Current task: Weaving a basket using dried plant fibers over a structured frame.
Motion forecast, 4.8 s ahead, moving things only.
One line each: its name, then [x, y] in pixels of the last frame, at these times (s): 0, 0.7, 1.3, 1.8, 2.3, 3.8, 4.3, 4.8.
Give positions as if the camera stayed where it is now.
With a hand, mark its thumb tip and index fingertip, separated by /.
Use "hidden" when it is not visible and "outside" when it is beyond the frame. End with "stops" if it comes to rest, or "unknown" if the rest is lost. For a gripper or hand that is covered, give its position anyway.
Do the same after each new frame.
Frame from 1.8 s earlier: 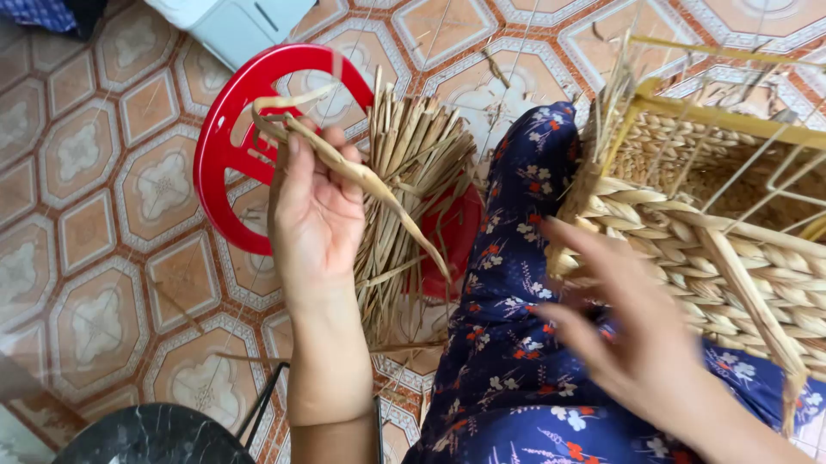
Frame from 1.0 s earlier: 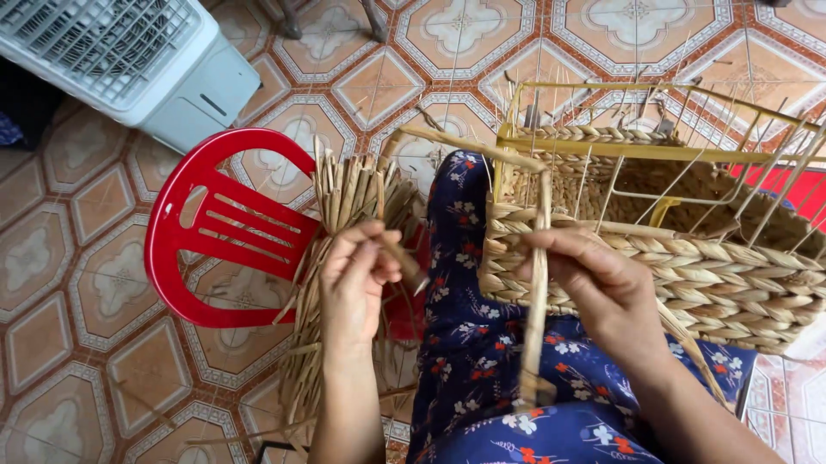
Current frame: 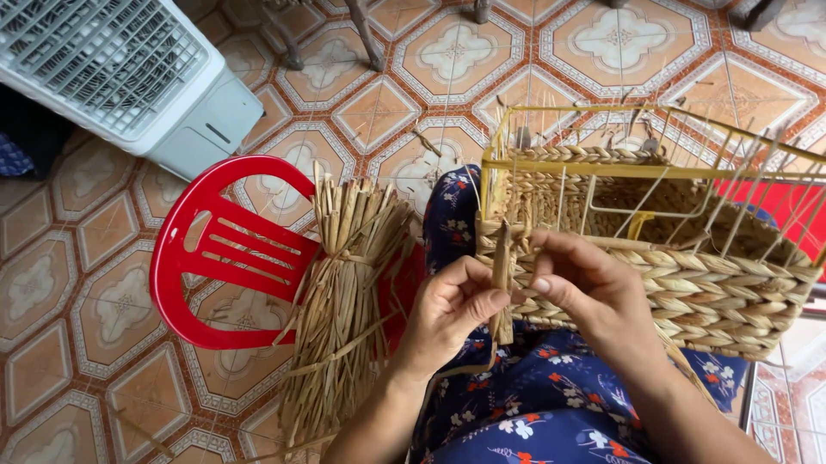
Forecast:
long bent dried fiber strand: [502, 284] [543, 295] [537, 305] [513, 283] [569, 295] [608, 304] [704, 372] hidden
doubled dried fiber weaving strand: [678, 354] [678, 354] [678, 354] [678, 354] [678, 354] [678, 354] [678, 354] [650, 313]
left hand: [498, 294]/[500, 289] [543, 302]/[535, 294] [542, 285]/[563, 297] [509, 268]/[542, 272] [568, 281]/[592, 292] [628, 313]/[629, 301] [621, 319]/[632, 313] [582, 243]/[579, 226]
right hand: [539, 277]/[532, 241] [565, 273]/[554, 250] outside unknown

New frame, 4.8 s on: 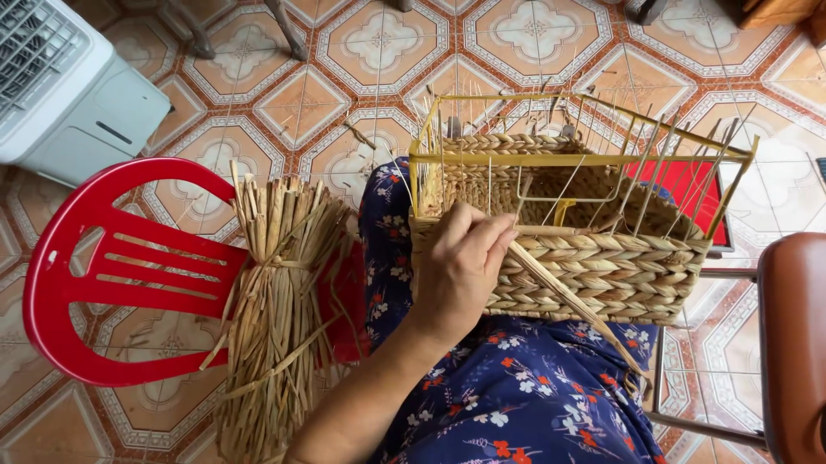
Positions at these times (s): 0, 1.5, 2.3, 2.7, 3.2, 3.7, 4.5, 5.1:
doubled dried fiber weaving strand: [574, 303] [578, 267] [579, 304] [600, 311] [574, 282] [628, 252] [628, 250] [627, 286]
long pale dried fiber strand: hidden [603, 231] [674, 208] [621, 250] [687, 269] [655, 299] [708, 336] [621, 303]
left hand: [515, 233]/[511, 216] [541, 242]/[542, 235] [530, 228]/[529, 228] [535, 235]/[544, 228] [532, 223]/[533, 213] [563, 261]/[552, 253] [541, 264]/[531, 263] [542, 239]/[537, 245]
right hand: [679, 312]/[681, 292] [602, 253]/[600, 237] [598, 252]/[586, 215] [634, 264]/[642, 248] [568, 296]/[572, 266] [628, 279]/[660, 272] [550, 254]/[547, 229] [569, 243]/[573, 206]

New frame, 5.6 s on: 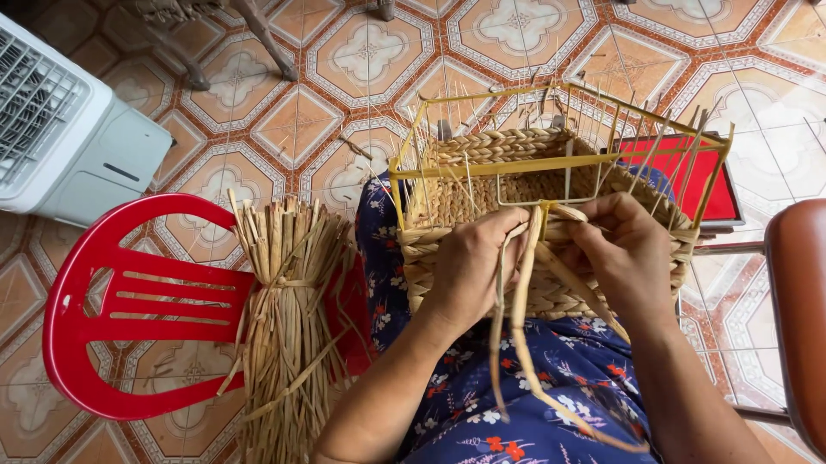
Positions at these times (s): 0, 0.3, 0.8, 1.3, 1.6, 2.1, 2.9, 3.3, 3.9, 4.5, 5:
doubled dried fiber weaving strand: [523, 290] [514, 276] [487, 239] [511, 234] [542, 221] [618, 240] [639, 244] [635, 238] [587, 269] [581, 332] [585, 333]
long pale dried fiber strand: [583, 290] [583, 290] [583, 290] [583, 290] [583, 290] [583, 290] [583, 290] [594, 254] [697, 220] [663, 103] [688, 101]
left hand: [527, 234]/[531, 229] [495, 231]/[503, 222] [416, 234]/[404, 224] [418, 235]/[407, 227] [416, 235]/[404, 228] [409, 234]/[397, 227] [533, 224]/[525, 224] [474, 218]/[469, 212] [538, 233]/[548, 231] [545, 231]/[544, 222] [550, 227]/[547, 221]
right hand: [574, 221]/[576, 215] [579, 216]/[578, 209] [593, 212]/[590, 208] [613, 222]/[603, 220] [619, 239]/[604, 235] [666, 263]/[659, 253] [636, 294]/[623, 272] [615, 299]/[610, 273] [603, 315]/[592, 285] [591, 262]/[573, 261] [604, 279]/[577, 272]

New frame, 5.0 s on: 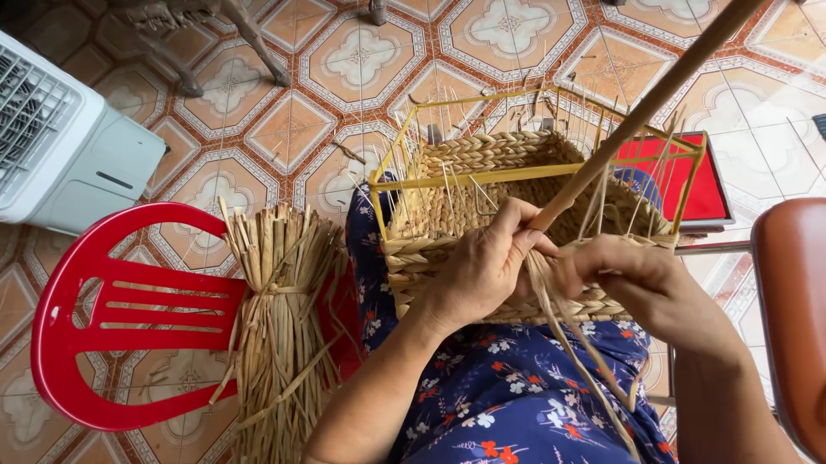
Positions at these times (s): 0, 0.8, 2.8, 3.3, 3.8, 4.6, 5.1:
woven basket on yellow wire frame: [529, 217] [521, 216] [513, 217] [499, 222] [497, 217] [507, 214] [510, 216]
doubled dried fiber weaving strand: [574, 335] [602, 319] [688, 239] [696, 246] [717, 232] [651, 265] [646, 238]
long pale dried fiber strand: [645, 110] [686, 251] [688, 273] [737, 282] [755, 279] [820, 372] [665, 310]
left hand: [537, 230]/[535, 224] [554, 232]/[555, 230] [554, 234]/[548, 229] [548, 237]/[540, 235] [547, 233]/[539, 233] [549, 234]/[550, 235] [571, 242]/[573, 238]
right hand: [594, 281]/[567, 274] [663, 248]/[639, 243] [744, 174]/[729, 160] unknown

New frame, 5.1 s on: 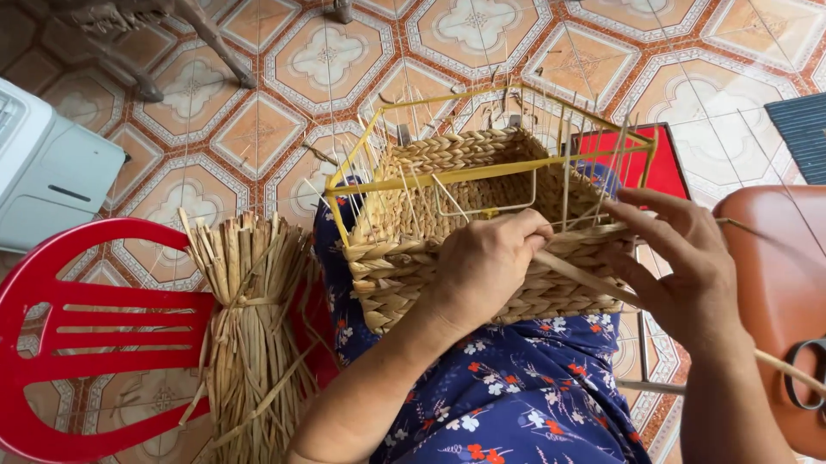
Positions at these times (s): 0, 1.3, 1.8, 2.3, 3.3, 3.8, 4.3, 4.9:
woven basket on yellow wire frame: [488, 213] [442, 209] stops
doubled dried fiber weaving strand: [613, 229] hidden hidden hidden hidden [590, 226] stops
long pale dried fiber strand: [632, 299] hidden hidden hidden hidden [447, 266] stops
flat tan dried fiber strand: hidden [222, 334] [241, 318] [263, 293] [440, 308] [323, 349] [325, 310] hidden
left hand: [543, 237]/[546, 233] [234, 360]/[231, 354] [236, 353]/[236, 350] [237, 338]/[232, 325] [328, 446]/[321, 451] [253, 342]/[267, 342] [288, 306]/[303, 299] [349, 273]/[352, 259]

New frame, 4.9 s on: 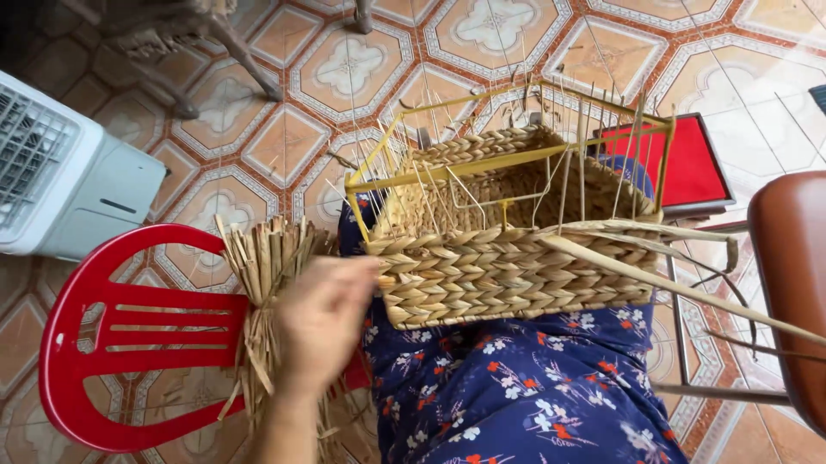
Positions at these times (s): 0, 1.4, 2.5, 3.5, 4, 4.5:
woven basket on yellow wire frame: [510, 213] [499, 208] [501, 208] [496, 213] [495, 228] [492, 223]
doubled dried fiber weaving strand: [652, 235] [651, 236] [641, 271] [609, 269] [667, 220] [685, 209]
long pale dried fiber strand: [678, 289] [610, 278] [698, 261] [726, 217] [678, 245] [742, 250]
left hand: [370, 277]/[373, 263] [551, 220]/[548, 208] [566, 223]/[561, 218] [559, 240]/[558, 191] [605, 239]/[603, 225] [592, 245]/[592, 233]
right hand: [694, 258]/[682, 230] [619, 284]/[632, 271] [632, 241]/[596, 212] [631, 310]/[656, 282] [683, 259]/[689, 221] [651, 247]/[624, 234]

